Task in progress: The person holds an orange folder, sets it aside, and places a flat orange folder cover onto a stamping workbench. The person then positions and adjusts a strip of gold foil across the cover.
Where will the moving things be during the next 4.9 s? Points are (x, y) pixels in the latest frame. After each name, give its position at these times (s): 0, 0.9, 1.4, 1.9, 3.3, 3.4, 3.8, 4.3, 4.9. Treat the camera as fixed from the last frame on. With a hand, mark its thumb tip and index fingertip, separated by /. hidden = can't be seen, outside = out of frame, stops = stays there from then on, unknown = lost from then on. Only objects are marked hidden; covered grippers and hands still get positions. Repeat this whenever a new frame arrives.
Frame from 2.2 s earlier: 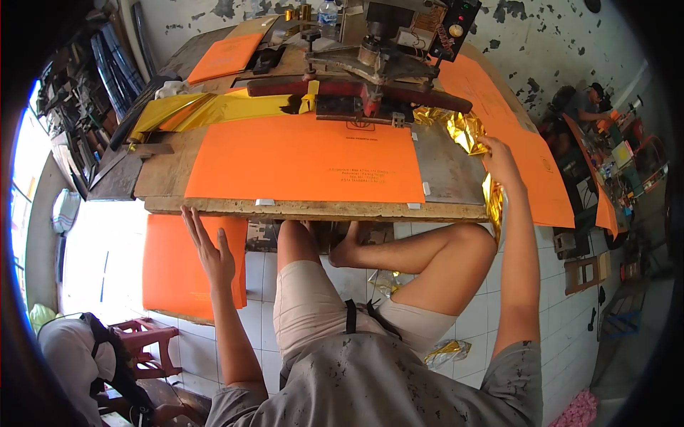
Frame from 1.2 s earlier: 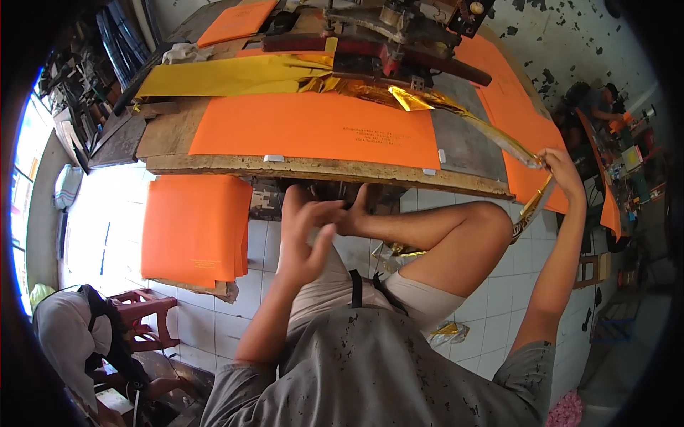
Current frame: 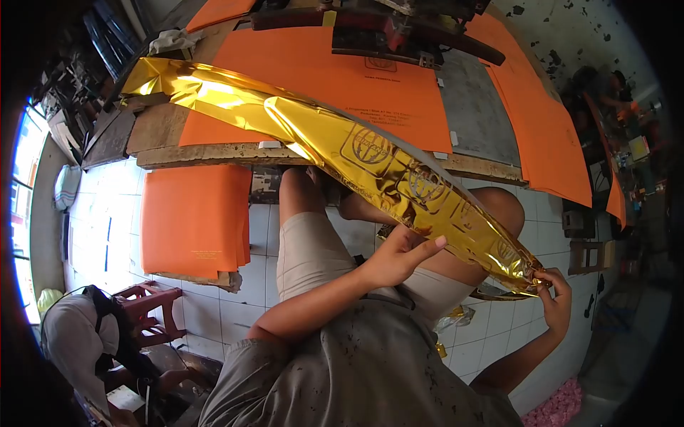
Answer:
gold foil strip: (369, 158) (267, 295) (230, 315) (267, 278) (293, 241) stops
orange folder with gold logo: (318, 77) (318, 77) (318, 77) (318, 77) (318, 77) (318, 77) (317, 83) (310, 95) (330, 158)
left hand: (442, 242)/(451, 219) (246, 322)/(238, 273) (163, 292)/(167, 262) (145, 262)/(145, 247) (195, 128)/(180, 115) (200, 118)/(182, 108) (207, 112)/(195, 97) (165, 109)/(154, 89) (187, 220)/(175, 189)
right hand: (540, 289)/(538, 276) (466, 338)/(463, 316) (445, 332)/(434, 317) (480, 197)/(499, 181) (460, 143)/(473, 128) (444, 127)/(461, 115) (429, 119)/(446, 110) (448, 133)/(455, 113) (447, 206)/(452, 174)

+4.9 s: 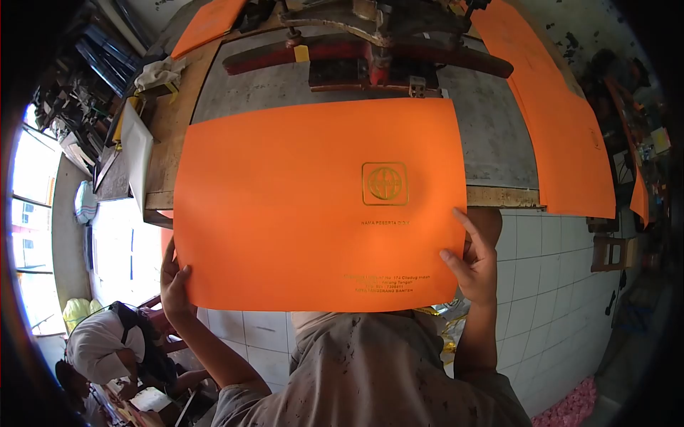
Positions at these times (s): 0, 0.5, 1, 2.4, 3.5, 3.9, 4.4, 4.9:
orange folder with gold logo: (318, 203) (326, 205) (328, 205) (334, 207) (566, 140) (571, 140) (579, 139) (569, 134)
left hand: (190, 269)/(177, 235) (197, 265)/(179, 234) (197, 263)/(176, 231) (190, 266)/(176, 229) (325, 301)/(335, 289) (240, 265)/(227, 256) (248, 255)/(231, 249) (246, 256)/(230, 250)
right hand: (444, 252)/(454, 214) (446, 256)/(459, 212) (444, 263)/(461, 218) (457, 246)/(471, 208) (566, 156)/(577, 143) unknown

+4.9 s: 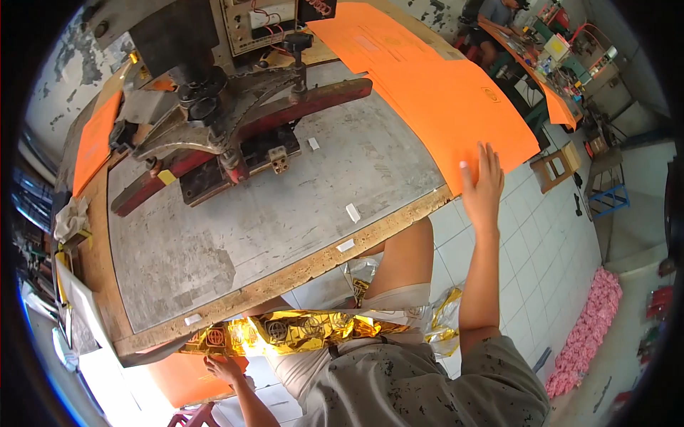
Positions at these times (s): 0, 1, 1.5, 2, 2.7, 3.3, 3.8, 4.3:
orange folder with gold logo: (454, 115) (458, 116) (467, 126) (469, 126) (472, 121) (469, 118) (473, 138) (473, 138)
orange folder cover with gold text: (190, 376) (188, 376) (190, 377) (191, 380) (195, 377) (180, 378) (178, 416) outside
left hand: (221, 355)/(206, 356) (221, 349)/(205, 354) (224, 355)/(206, 353) (228, 356)/(210, 355) (210, 361)/(208, 360) (176, 397)/(177, 394) outside outside/(238, 423)
right hand: (462, 165)/(478, 146) (493, 186)/(493, 165) (495, 188)/(496, 169) (495, 189)/(497, 170) (477, 177)/(489, 159) (468, 166)/(480, 148) (286, 398)/(261, 376) outside

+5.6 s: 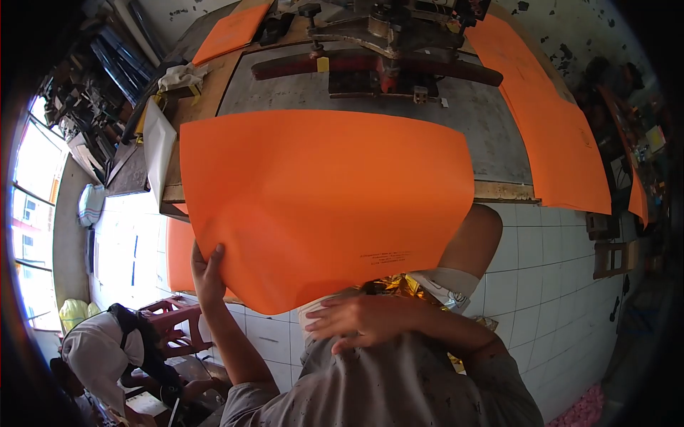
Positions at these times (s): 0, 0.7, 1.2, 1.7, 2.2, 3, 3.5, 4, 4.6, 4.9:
orange folder cover with gold text: (321, 203) (318, 253) (365, 229) (371, 209) (381, 202) (396, 206) (408, 330) (399, 330) (350, 235) (338, 203)
left hand: (216, 245)/(212, 229) (197, 271)/(170, 261) (378, 227)/(382, 208) (397, 223)/(403, 200) (402, 227)/(409, 204) (421, 282)/(428, 263) (388, 274)/(389, 254) (247, 248)/(240, 226) (212, 238)/(218, 226) (196, 199)/(199, 191)
right hand: (337, 340)/(319, 309) (440, 212)/(437, 198) (430, 153)/(427, 149) (453, 128)/(451, 125) (457, 129)/(454, 123) (464, 139)/(459, 135) (527, 408)/(517, 425) (538, 389)/(536, 390) (496, 167)/(506, 147) (449, 120)/(453, 117)

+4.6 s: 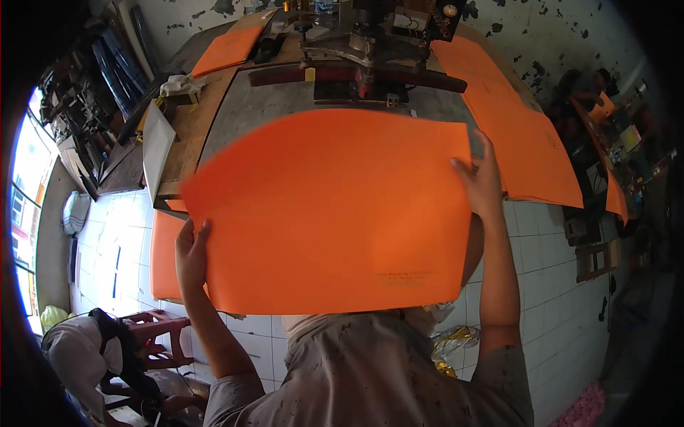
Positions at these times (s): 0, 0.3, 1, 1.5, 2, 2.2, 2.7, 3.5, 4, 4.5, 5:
orange folder cover with gold text: (331, 213) (321, 193) (318, 124) (327, 124) (329, 125) (329, 126) (325, 126) (321, 133) stops
left hand: (206, 222)/(211, 213) (195, 185)/(196, 181) (248, 177)/(246, 158) (255, 182)/(251, 160) (256, 183)/(252, 163) (257, 183)/(253, 166) (264, 182)/(257, 167) stops
right hand: (456, 154)/(464, 139) (417, 125)/(421, 123) (412, 189)/(413, 159) (418, 192)/(420, 166) (422, 189)/(425, 163) (421, 190)/(424, 163) (422, 192)/(426, 167) (419, 204)/(426, 178) stops

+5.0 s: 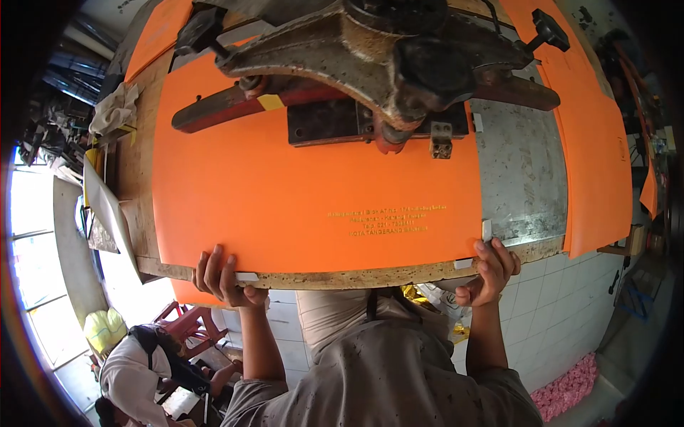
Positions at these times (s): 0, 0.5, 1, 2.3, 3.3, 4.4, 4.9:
orange folder cover with gold text: (315, 176) (301, 183) (306, 180) (323, 181) (314, 176) (310, 177) (316, 187)

